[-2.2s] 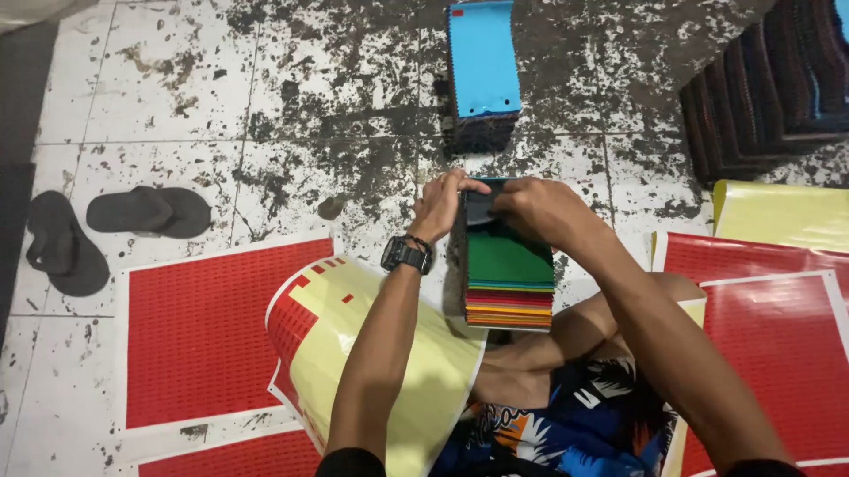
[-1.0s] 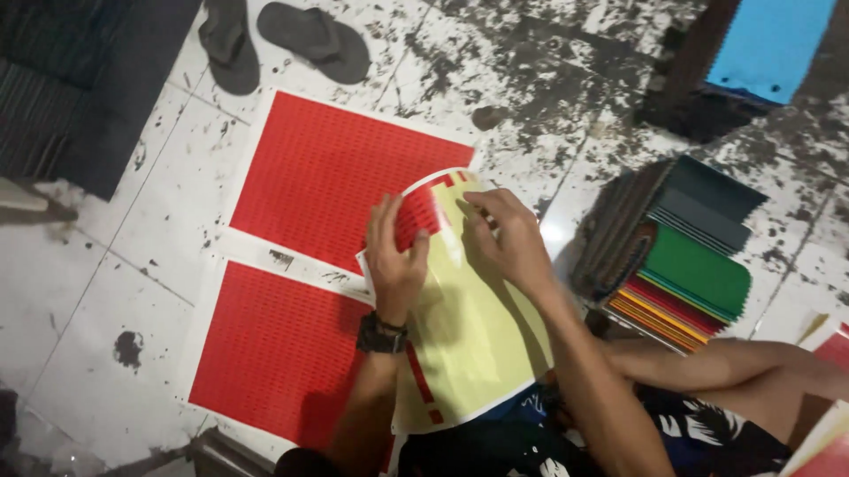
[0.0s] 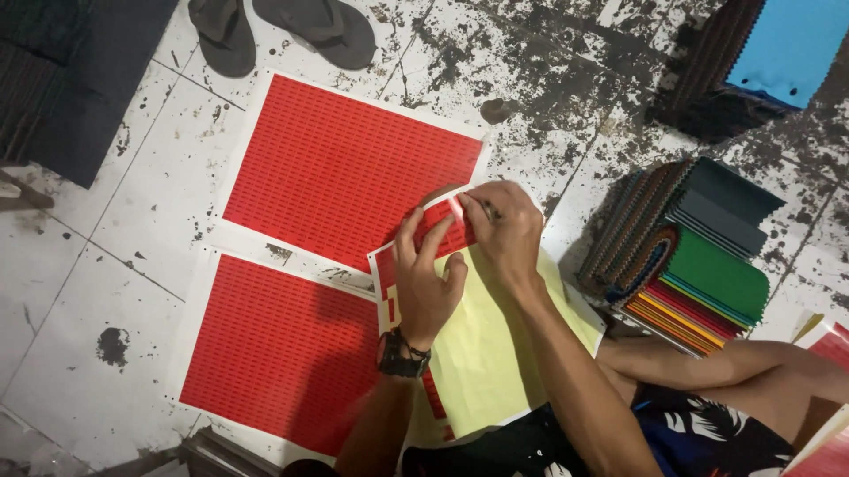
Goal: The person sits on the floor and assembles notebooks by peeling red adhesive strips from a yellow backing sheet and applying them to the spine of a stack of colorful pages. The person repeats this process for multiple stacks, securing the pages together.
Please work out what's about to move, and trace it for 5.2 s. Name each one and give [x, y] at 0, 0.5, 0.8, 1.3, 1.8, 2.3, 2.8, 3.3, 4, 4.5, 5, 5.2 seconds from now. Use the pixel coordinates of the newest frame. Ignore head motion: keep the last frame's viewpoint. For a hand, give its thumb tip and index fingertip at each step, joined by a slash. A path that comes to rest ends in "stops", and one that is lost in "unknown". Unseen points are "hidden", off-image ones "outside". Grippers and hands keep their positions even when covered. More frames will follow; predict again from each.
yellow backing sheet with red stickers: [478, 318] [480, 312] [481, 310] [487, 306] [486, 308] [493, 310] stops
left hand: [457, 257]/[452, 220] [457, 235]/[447, 223] [467, 253]/[447, 219] [466, 253]/[455, 215] [461, 237]/[433, 196] [469, 237]/[411, 193] [462, 225]/[424, 178] [463, 228]/[432, 181] [452, 218]/[406, 175] [446, 213]/[401, 175] [445, 204]/[400, 164] [452, 219]/[408, 171]
right hand: [463, 198]/[469, 197] [472, 250]/[489, 230] [471, 244]/[483, 231] [473, 242]/[478, 239] [474, 231]/[482, 221] [480, 255]/[473, 231] [467, 225]/[472, 223] [472, 221]/[477, 214] [468, 216]/[479, 210] [458, 215]/[465, 212] [466, 205]/[483, 193] [459, 207]/[472, 201]

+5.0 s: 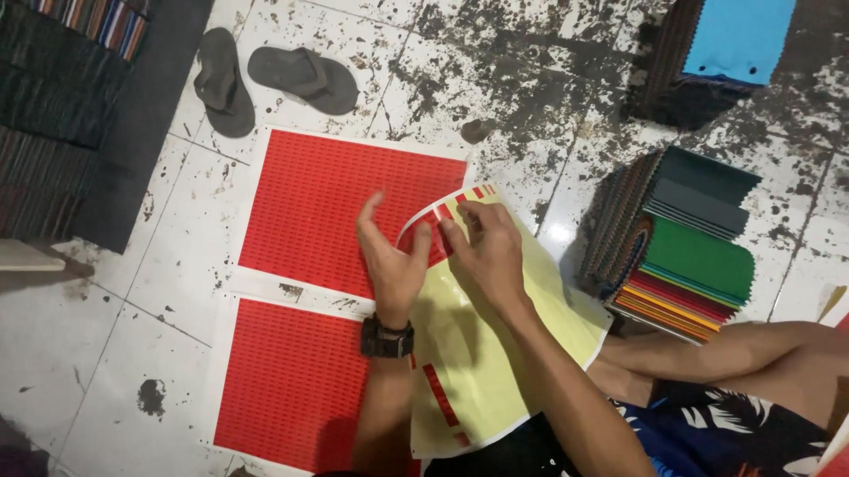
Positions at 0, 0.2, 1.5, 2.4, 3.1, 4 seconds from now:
multicolored fabric swatch stack with blue cover: [696, 245] [696, 245] [696, 245] [696, 245] [668, 249] [667, 248]
small red sticker: hidden hidden hidden [743, 180] [668, 155] [668, 158]
left hand: [426, 224]/[379, 194] [437, 238]/[389, 199] [447, 203]/[490, 203] [659, 177]/[673, 173] [635, 163]/[652, 163] [639, 166]/[658, 166]
right hand: [445, 222]/[461, 209] [441, 226]/[454, 218] [514, 214]/[516, 198] [752, 196]/[749, 189] [677, 167]/[674, 164] [692, 173]/[697, 163]

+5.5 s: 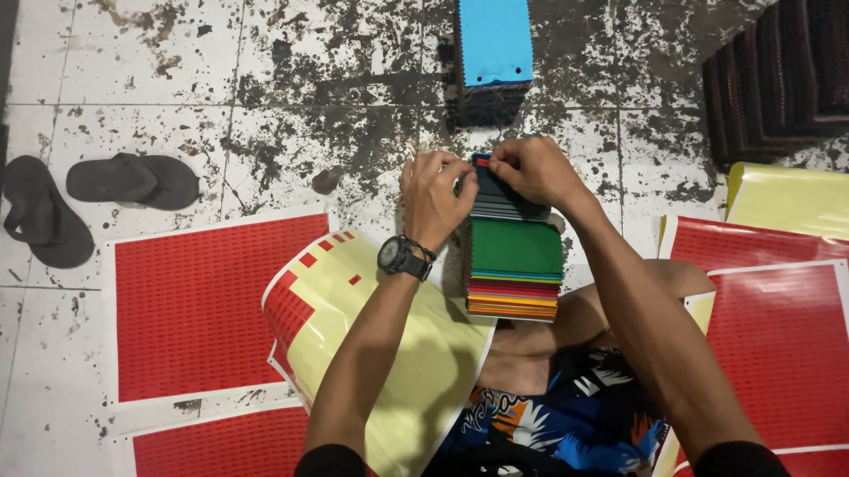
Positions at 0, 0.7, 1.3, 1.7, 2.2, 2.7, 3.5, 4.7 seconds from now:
left hand: [468, 175]/[467, 174] [466, 176]/[477, 158] [456, 168]/[464, 130] [468, 167]/[469, 163] [470, 179]/[470, 171] [466, 183]/[479, 167] [457, 163]/[461, 126] [473, 184]/[479, 170]
right hand: [491, 168]/[490, 169] [502, 167]/[503, 159] [497, 174]/[492, 170] [496, 169]/[495, 170] [493, 168]/[494, 170] [509, 169]/[512, 157] [500, 178]/[494, 177] [510, 167]/[511, 148]

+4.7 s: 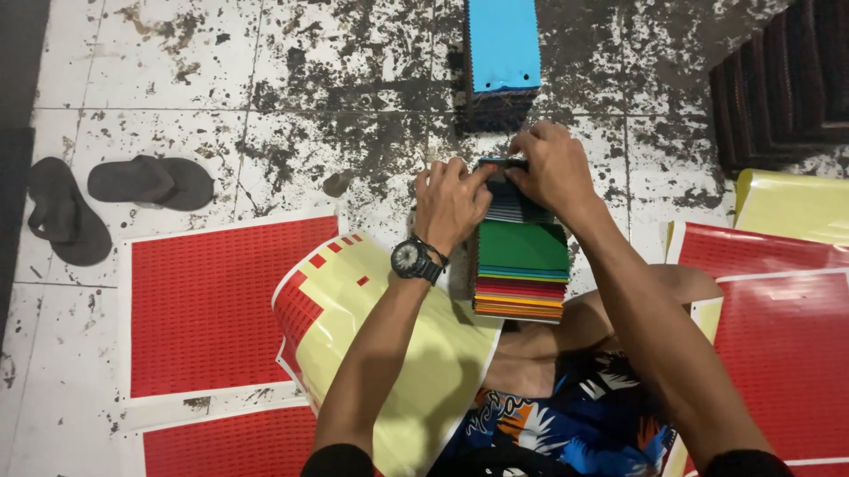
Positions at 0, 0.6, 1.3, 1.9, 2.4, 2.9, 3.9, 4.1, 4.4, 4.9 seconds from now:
left hand: [480, 187]/[486, 173] [453, 138]/[462, 121] [458, 134]/[460, 127] [478, 181]/[479, 176] [480, 184]/[488, 173] [465, 169]/[477, 156] [467, 124]/[471, 116] [485, 173]/[482, 172] [485, 183]/[481, 182] [478, 180]/[485, 171]
right hand: [516, 171]/[518, 153] [505, 201]/[506, 184] [513, 176]/[511, 174] [499, 174]/[499, 172] [511, 179]/[520, 168] [515, 159]/[526, 172] [506, 180]/[504, 182] [507, 171]/[506, 171] [499, 177]/[498, 175] [497, 178]/[498, 178]

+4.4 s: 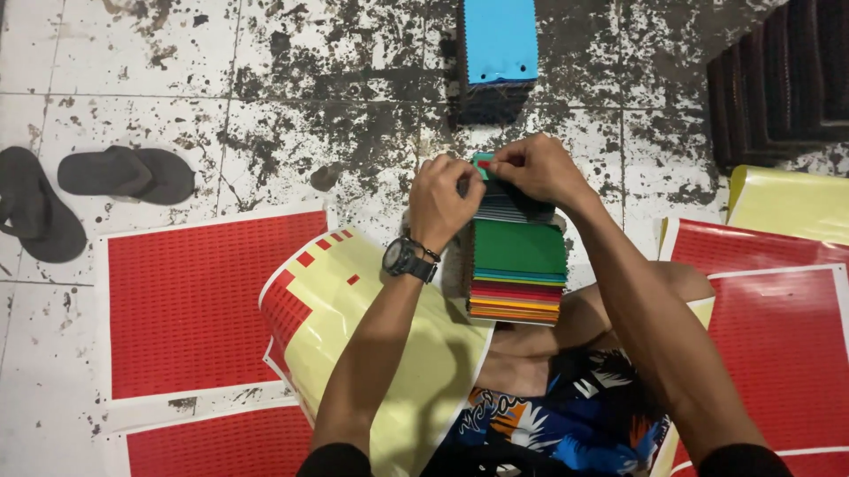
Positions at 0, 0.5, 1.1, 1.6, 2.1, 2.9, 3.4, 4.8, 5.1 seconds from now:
multicolored fabric swatch stack with blue cover: [517, 241] [516, 241] [516, 240] [517, 242] [519, 240] [518, 240] [516, 254] [521, 270] [519, 274]
left hand: [479, 178]/[474, 177] [472, 176]/[479, 166] [475, 181]/[474, 155] [480, 186]/[486, 177] [471, 203]/[488, 169] [466, 167]/[484, 160] [491, 229]/[501, 200] [506, 246]/[519, 231] [503, 245]/[516, 228]
right hand: [493, 172]/[492, 169] [490, 173]/[491, 173] [511, 161]/[517, 162] [515, 204]/[512, 183] [518, 217]/[491, 154] [521, 186]/[518, 174] [520, 224]/[512, 202] [545, 303]/[553, 293] [552, 299]/[527, 308]

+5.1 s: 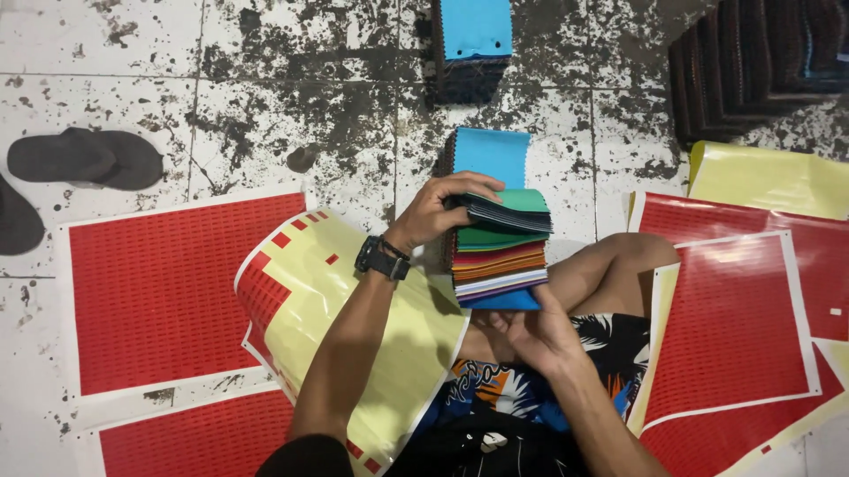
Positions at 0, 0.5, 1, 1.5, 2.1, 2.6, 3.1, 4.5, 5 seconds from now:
multicolored fabric swatch stack with blue cover: [501, 245] [506, 239] [492, 200] [493, 197] [486, 198] [487, 204] [500, 208] [589, 27] [535, 35]
left hand: [486, 215]/[498, 199] [487, 204]/[499, 196] [446, 149]/[455, 125] [483, 158]/[469, 110] [469, 170]/[458, 104] [469, 175]/[451, 107] [484, 246]/[434, 174] [567, 77]/[523, 74] [518, 86]/[527, 108]
right hand: [532, 270]/[509, 281] [568, 253]/[529, 245] [560, 145]/[529, 132] [494, 157]/[510, 113] [509, 167]/[517, 135] [499, 183]/[501, 144] [518, 156]/[511, 147] outside outside

